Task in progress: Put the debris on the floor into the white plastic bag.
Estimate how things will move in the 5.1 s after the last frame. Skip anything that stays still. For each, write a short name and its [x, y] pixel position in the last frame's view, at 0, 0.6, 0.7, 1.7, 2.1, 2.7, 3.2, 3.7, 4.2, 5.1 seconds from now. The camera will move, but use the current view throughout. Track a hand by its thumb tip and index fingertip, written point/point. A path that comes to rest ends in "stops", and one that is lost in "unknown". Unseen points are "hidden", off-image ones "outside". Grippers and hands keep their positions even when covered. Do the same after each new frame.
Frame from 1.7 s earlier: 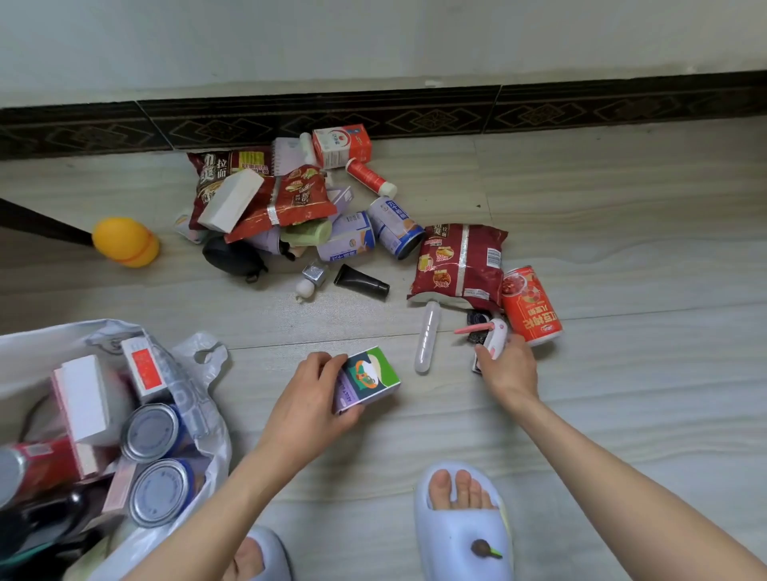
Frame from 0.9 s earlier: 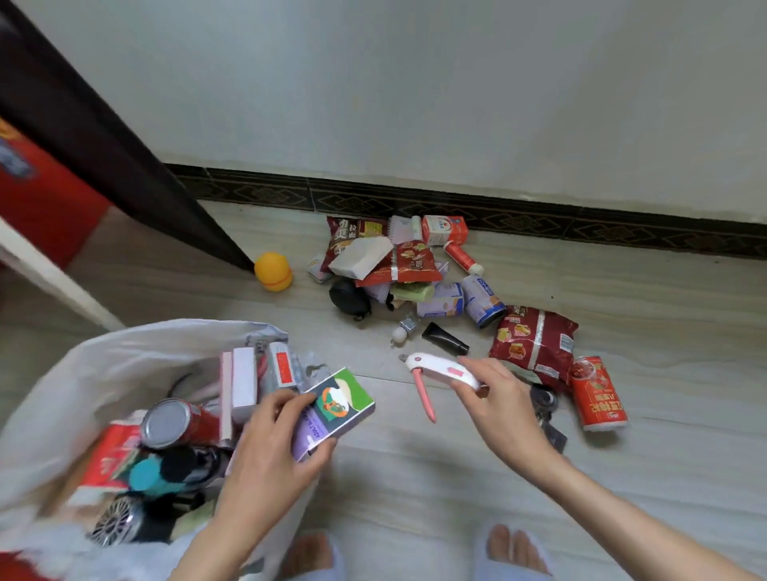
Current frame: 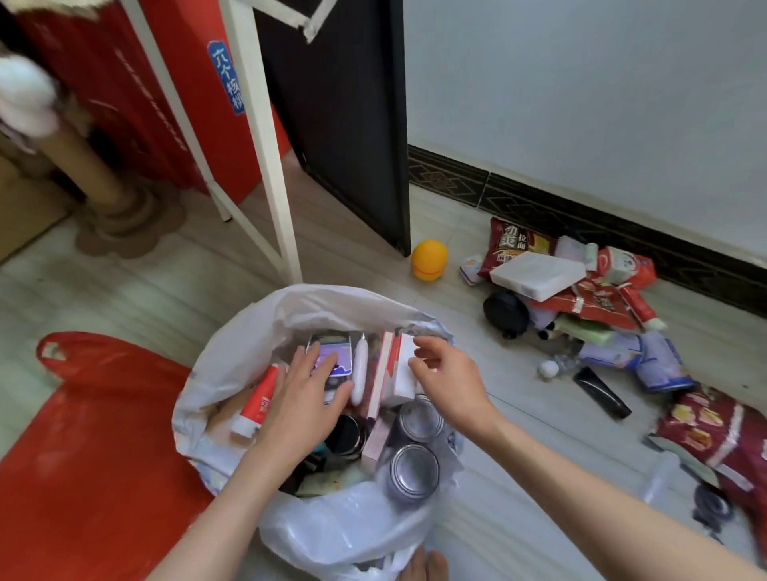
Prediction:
flat white box: [538, 274] [538, 274] [538, 274] [523, 215] [358, 342] [292, 310] [314, 347] stops
orange-red snack packet: [591, 302] [591, 302] [591, 302] [589, 254] [491, 341] [393, 342] [375, 341] [384, 345] stops
small black gadget with round ring: [712, 513] [712, 513] [712, 513] hidden hidden hidden hidden hidden hidden [714, 536]
left hand: [349, 378]/[333, 347] [528, 363]/[512, 326] [519, 343]/[509, 307] [512, 224]/[516, 202] [337, 345]/[331, 320] [278, 332]/[267, 320] [282, 360]/[287, 346] [373, 367]/[374, 329] [546, 453]/[547, 411] [623, 478]/[620, 461]
right hand: [414, 356]/[410, 334] [674, 389]/[686, 343] [665, 377]/[670, 338] [655, 250]/[632, 247] [549, 314]/[524, 310] [408, 340]/[395, 346] [388, 362]/[393, 321] [480, 371]/[475, 321] [693, 476]/[704, 435] [691, 565]/[710, 531]

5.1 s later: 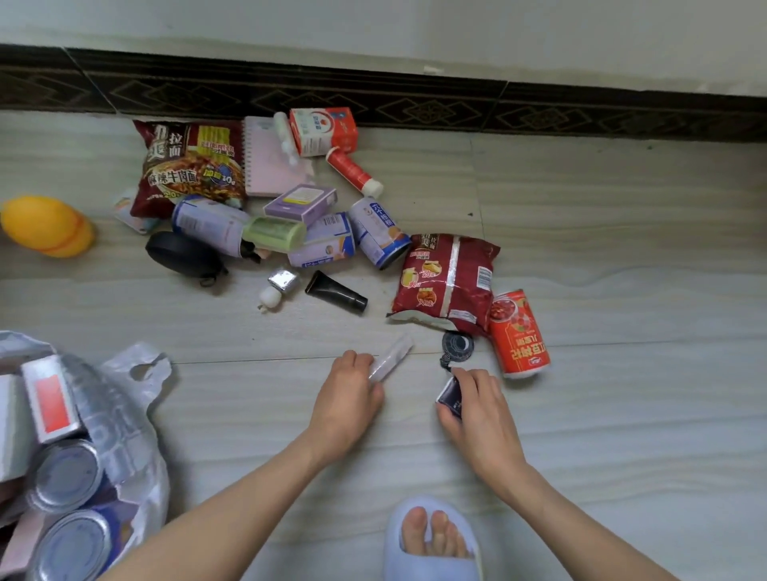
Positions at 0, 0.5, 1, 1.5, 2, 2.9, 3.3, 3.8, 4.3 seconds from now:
clear plastic tube: [389, 359] [172, 428] [45, 559] [110, 519] [96, 496] stops
small black gadget with round ring: [453, 383] [250, 424] outside outside hidden hidden hidden hidden hidden
dark red noodle packet: [447, 281] [447, 281] [447, 281] [447, 281] [447, 281] [447, 281] [451, 283] [327, 389] hidden
red can with white lid: [518, 334] [518, 334] [518, 334] [518, 334] [518, 334] [505, 331] [509, 336] [478, 325] outside
left hand: [370, 374]/[370, 355] [93, 501]/[73, 472] outside outside outside [408, 321]/[401, 296] [401, 287]/[400, 283] [285, 324]/[298, 325] unknown
right hand: [443, 418]/[452, 378] [205, 490]/[219, 415] outside outside [173, 467]/[126, 340] [491, 355]/[539, 320] [496, 357]/[543, 324] [475, 387]/[530, 319] outside

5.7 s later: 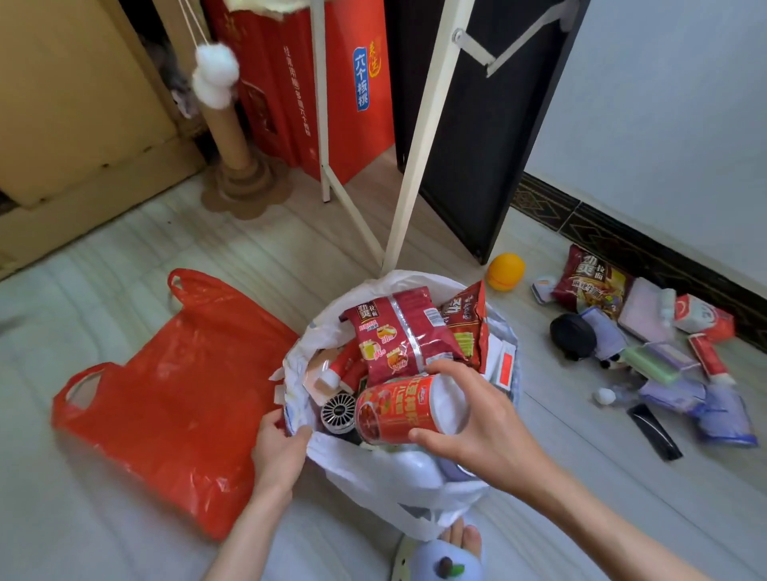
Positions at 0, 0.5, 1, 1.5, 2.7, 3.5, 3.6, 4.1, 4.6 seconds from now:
red can with white lid: [410, 409] [432, 463] [424, 467] [420, 462] hidden hidden hidden [425, 475] [425, 475]
small silver bottle with white cap: [612, 394] [612, 394] [612, 394] [612, 394] [612, 394] [570, 419] [536, 426] [412, 438] hidden
black cosmetic tube: [654, 432] [654, 432] [654, 432] [654, 432] [654, 432] [604, 427] [578, 427] [468, 427] [454, 424]
white plastic bag: [399, 401] [395, 397] [396, 405] [395, 404] [377, 369] stops
left hand: [303, 430]/[285, 413] [379, 479]/[355, 466] [360, 515]/[354, 485] [365, 514]/[361, 498] [608, 414]/[619, 383] [581, 430]/[570, 411] [548, 438]/[538, 410] [421, 451]/[406, 424] [439, 467]/[425, 446]
right hand: [407, 430]/[420, 362] [425, 476]/[446, 424] [414, 470]/[418, 416] [427, 469]/[426, 449] [680, 435]/[686, 414] [611, 431]/[612, 422] [587, 430]/[586, 420] [485, 434]/[488, 409] [513, 473]/[505, 442]

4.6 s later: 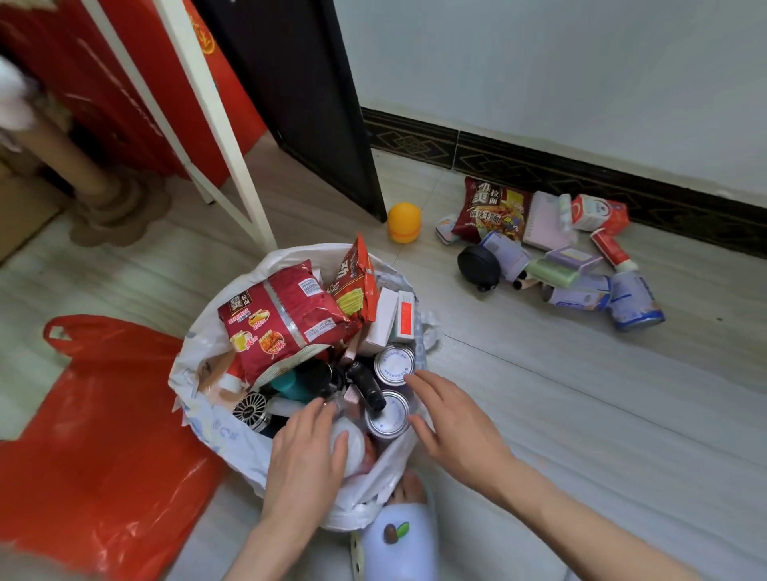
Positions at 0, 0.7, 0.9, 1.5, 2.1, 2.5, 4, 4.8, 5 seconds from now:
light green container: [552, 272] [552, 272] [560, 275] [560, 271] [405, 314] [199, 387] [250, 414] stops
purple and green small box: [574, 258] [574, 258] [574, 258] [587, 268] [433, 363] [275, 411] [290, 443] [234, 416] [234, 416]
blue and lavender can: [634, 301] [634, 301] [632, 296] [642, 304] [538, 317] [404, 377] [334, 379] [279, 415] [279, 415]
left hand: [343, 437]/[334, 419] [528, 303]/[550, 264] [531, 294]/[548, 262] [554, 276]/[553, 265] [420, 330]/[415, 309] [219, 410]/[219, 397] [266, 442]/[268, 418] [296, 499]/[296, 493] [272, 505]/[271, 490]
right hand: [411, 419]/[406, 390] [634, 320]/[644, 298] [628, 313]/[648, 298] [632, 320]/[662, 312] [541, 348]/[556, 313] [404, 398]/[426, 374] [345, 400]/[354, 352] [354, 410]/[354, 360] [355, 414]/[355, 366]

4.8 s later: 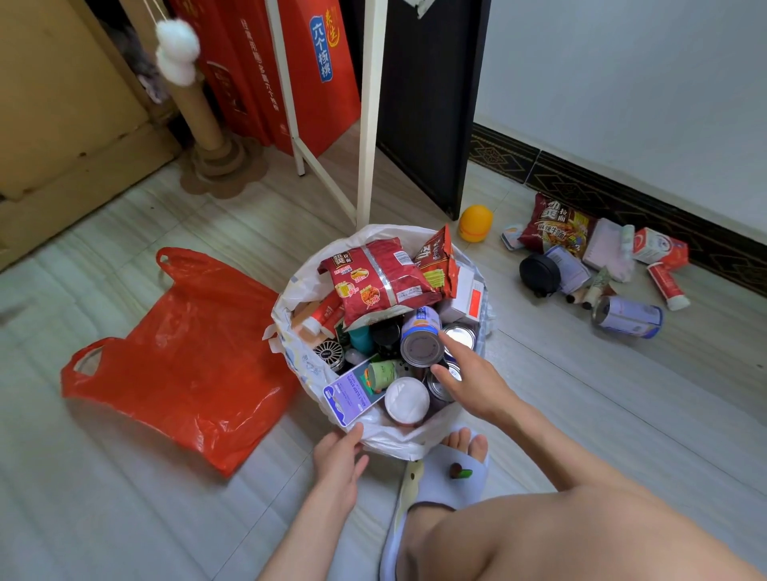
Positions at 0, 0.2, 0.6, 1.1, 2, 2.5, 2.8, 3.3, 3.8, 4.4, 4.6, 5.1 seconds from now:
white plastic bag: [380, 340] [379, 338] [369, 332] [376, 338] [372, 341] [381, 351] [380, 358] [384, 365] [393, 368] [389, 345] [390, 335] [393, 347]
left hand: [364, 429]/[363, 425] [345, 429]/[344, 417] [288, 385]/[285, 380] [303, 409]/[306, 406] [247, 289]/[249, 285] [284, 277]/[287, 274] [295, 273]/[296, 268] [298, 275]/[300, 269] [298, 268]/[301, 266] [341, 355]/[338, 366] [283, 324]/[284, 337] [302, 305]/[312, 316]
right hand: [432, 363]/[435, 324] [432, 366]/[434, 329] [434, 348]/[431, 328] [477, 299]/[469, 306] [493, 378]/[493, 390] [489, 268]/[482, 281] [453, 276]/[451, 283] [458, 247]/[453, 262] [451, 250]/[454, 269] [466, 239]/[473, 256] [492, 213]/[493, 238] [520, 207]/[521, 225]

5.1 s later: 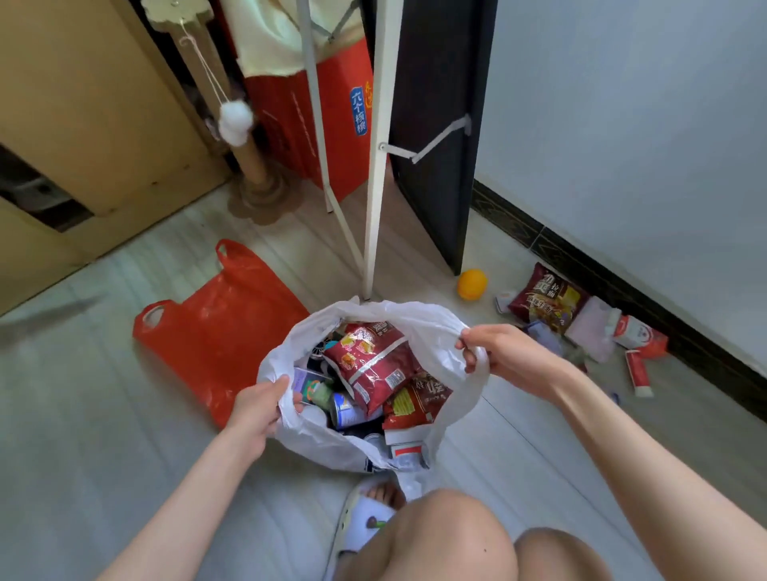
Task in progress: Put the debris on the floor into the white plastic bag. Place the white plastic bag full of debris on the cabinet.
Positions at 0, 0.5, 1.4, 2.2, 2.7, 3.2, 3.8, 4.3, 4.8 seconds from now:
white plastic bag: [372, 393] [328, 379] hidden hidden hidden hidden hidden hidden hidden
left hand: [290, 376]/[295, 388] [192, 453]/[205, 472] unknown
right hand: [459, 337]/[455, 353] [449, 298]/[440, 319] unknown

